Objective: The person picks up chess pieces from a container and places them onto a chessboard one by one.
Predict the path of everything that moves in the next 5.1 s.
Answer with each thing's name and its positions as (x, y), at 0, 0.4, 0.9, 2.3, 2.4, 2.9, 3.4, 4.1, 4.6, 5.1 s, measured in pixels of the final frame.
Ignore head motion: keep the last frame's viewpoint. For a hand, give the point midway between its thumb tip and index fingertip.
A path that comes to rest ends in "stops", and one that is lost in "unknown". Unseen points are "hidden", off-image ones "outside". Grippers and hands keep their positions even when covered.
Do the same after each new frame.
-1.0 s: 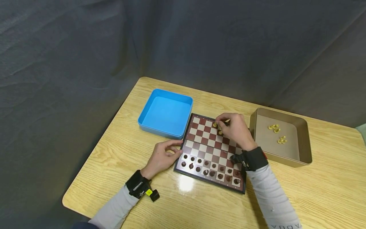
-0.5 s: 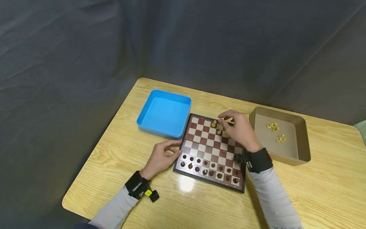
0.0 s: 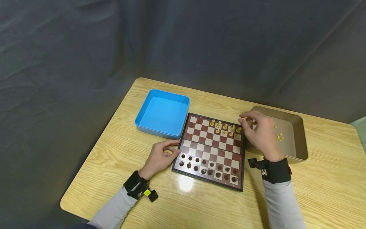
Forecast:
gold pawn: hidden hidden hidden (281, 138) (281, 138) (284, 136) (281, 129) (259, 119) (237, 117) (221, 121)
right hand: (244, 119) (261, 121) (286, 130) (287, 139) (287, 139) (291, 135) (288, 128) (267, 117) (244, 116) (227, 121)

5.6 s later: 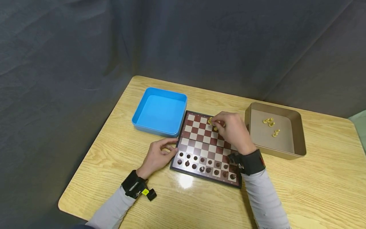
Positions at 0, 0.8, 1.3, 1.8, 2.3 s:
right hand: (216, 122) (214, 125) (214, 125) (215, 125) (224, 120)

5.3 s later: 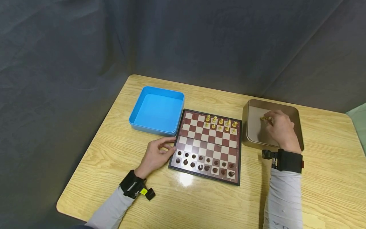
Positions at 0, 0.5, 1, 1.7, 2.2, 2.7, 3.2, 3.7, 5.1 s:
gold bishop: (262, 118) (263, 118) (263, 118) (263, 120) (262, 121) (262, 122) (262, 122) (261, 121) (234, 106)
right hand: (270, 120) (272, 121) (270, 120) (269, 121) (269, 122) (270, 121) (269, 122) (269, 119) (243, 105)

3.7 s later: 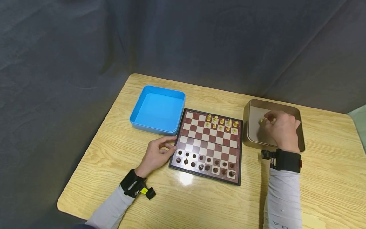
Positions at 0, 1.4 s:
gold bishop: (262, 121) (235, 106)
right hand: (270, 119) (244, 105)

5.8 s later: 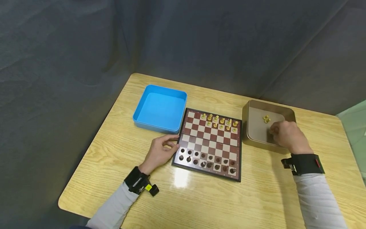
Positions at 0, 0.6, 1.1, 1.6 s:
gold pawn: hidden (271, 132) (261, 122) (238, 117)
right hand: (276, 132) (277, 132) (267, 122) (247, 118)

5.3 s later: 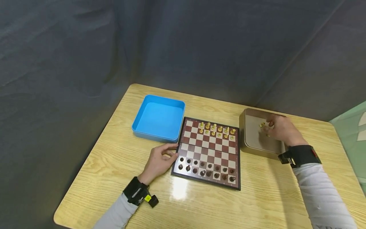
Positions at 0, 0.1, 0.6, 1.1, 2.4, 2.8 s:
small gold chess piece: (263, 125) (263, 125) (263, 126) (262, 127) (248, 112) (236, 111)
right hand: (270, 126) (270, 127) (270, 129) (268, 128) (254, 113) (242, 111)

